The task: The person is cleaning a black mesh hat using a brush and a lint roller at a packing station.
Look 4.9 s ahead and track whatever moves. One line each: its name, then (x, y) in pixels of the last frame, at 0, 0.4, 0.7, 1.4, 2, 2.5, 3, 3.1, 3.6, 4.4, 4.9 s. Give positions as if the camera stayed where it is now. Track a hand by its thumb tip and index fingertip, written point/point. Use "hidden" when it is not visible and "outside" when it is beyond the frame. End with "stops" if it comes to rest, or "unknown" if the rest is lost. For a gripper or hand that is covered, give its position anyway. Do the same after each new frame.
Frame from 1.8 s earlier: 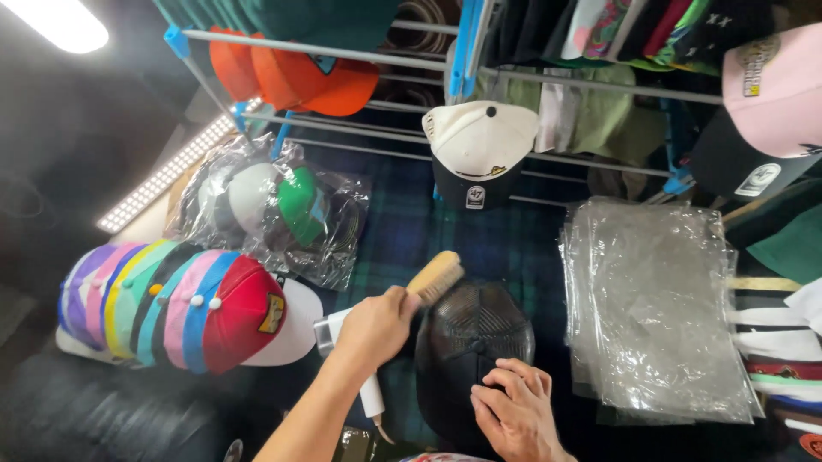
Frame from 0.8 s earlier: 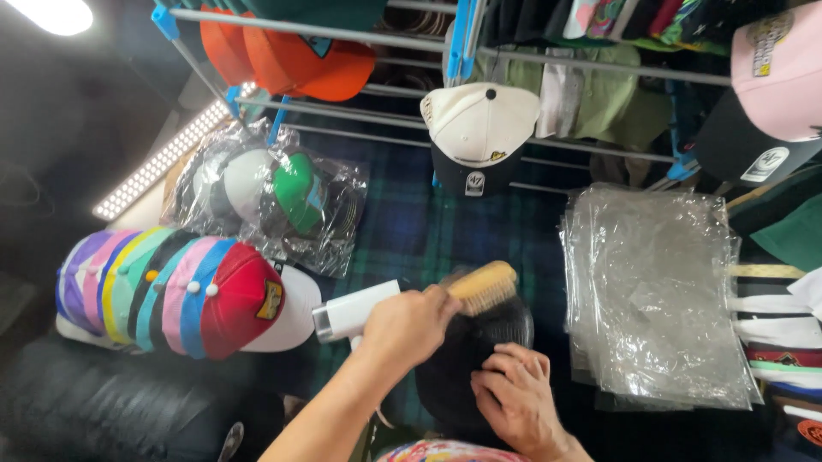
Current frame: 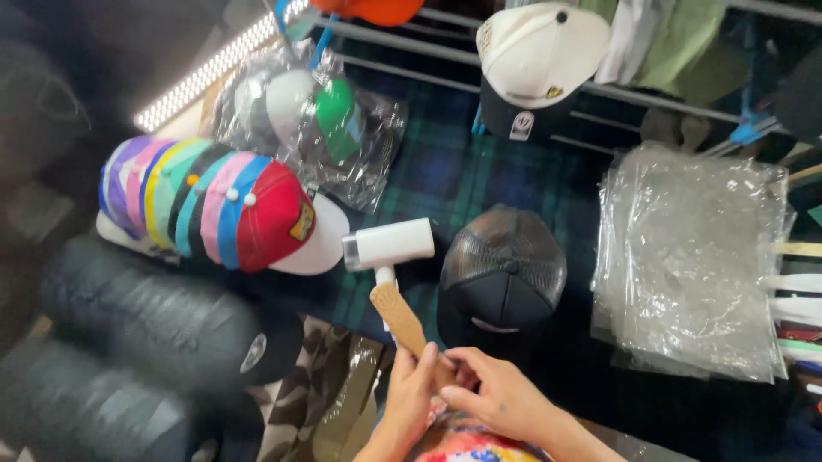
wooden hand brush: (406, 327) (454, 357) (453, 365) (533, 367) (585, 390) (543, 385) (491, 388) (467, 345) (461, 349) (510, 377) (480, 383)
left hand: (434, 354)/(432, 359) (404, 342)/(437, 340) (397, 331)/(448, 336) (444, 336)/(438, 341) (445, 335)/(446, 343) (445, 334)/(446, 341) (429, 332)/(455, 342) (416, 329)/(446, 347) (397, 332)/(457, 350) (448, 336)/(444, 345) (444, 332)/(442, 340)
right hand: (452, 388)/(451, 361) (473, 384)/(478, 365) (467, 386)/(490, 383) (553, 400)/(557, 393) (589, 416)/(599, 409) (559, 411)/(568, 404) (519, 413)/(527, 396) (486, 382)/(497, 370) (474, 381)/(494, 375) (540, 405)/(553, 407) (511, 402)/(519, 402)

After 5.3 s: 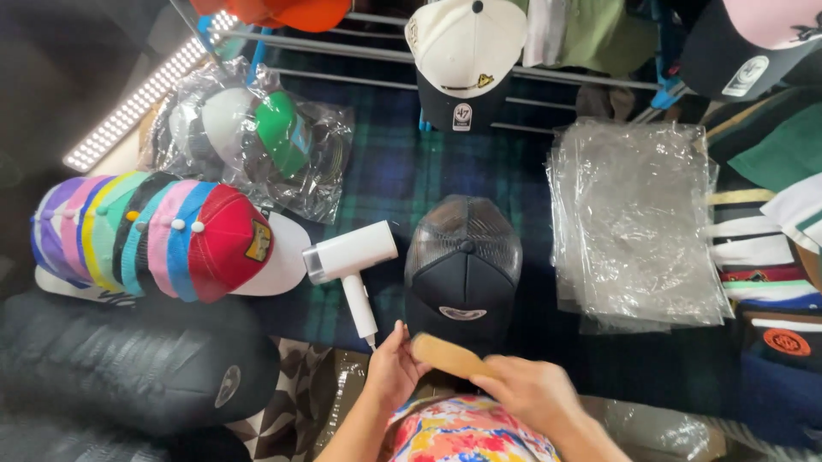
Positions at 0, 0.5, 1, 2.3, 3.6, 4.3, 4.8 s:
wooden hand brush: (455, 359) (514, 335) (560, 263) (474, 315) (435, 354) (565, 355) (522, 335)
left hand: (400, 323)/(418, 329) (417, 332)/(409, 341) (420, 333)/(416, 343) (420, 333)/(413, 344) (412, 338)/(424, 337) (416, 330)/(415, 338) (417, 330)/(410, 343)
right hand: (486, 379)/(495, 367) (534, 350)/(554, 349) (560, 302)/(574, 319) (503, 339)/(533, 344) (455, 364)/(482, 358) (577, 390)/(577, 381) (536, 366)/(554, 367)

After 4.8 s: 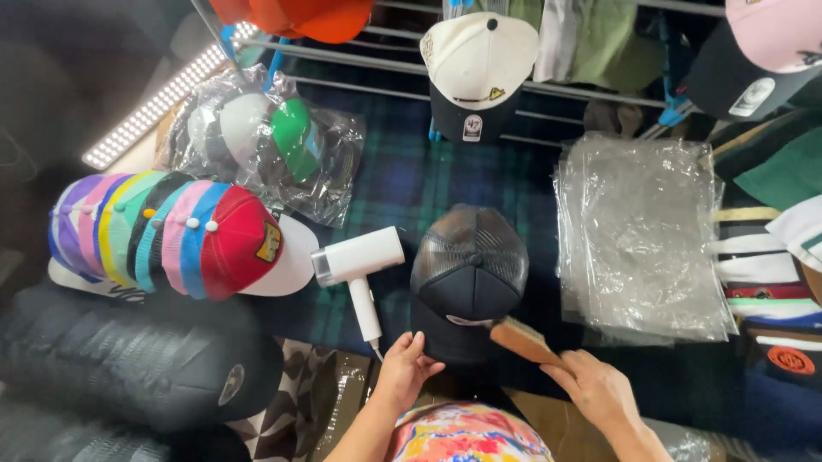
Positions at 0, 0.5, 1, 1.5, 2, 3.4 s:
wooden hand brush: (528, 345) (572, 266) (551, 307) (537, 287) (535, 272) hidden
left hand: (423, 338)/(416, 350) (421, 339)/(416, 351) (420, 342)/(413, 333) (479, 318)/(469, 287) (477, 320)/(469, 289) (428, 274)/(419, 259)
right hand: (541, 377)/(559, 378) (564, 301)/(571, 327) (556, 337)/(542, 341) (547, 317)/(534, 329) (548, 280)/(541, 294) (537, 245)/(508, 243)

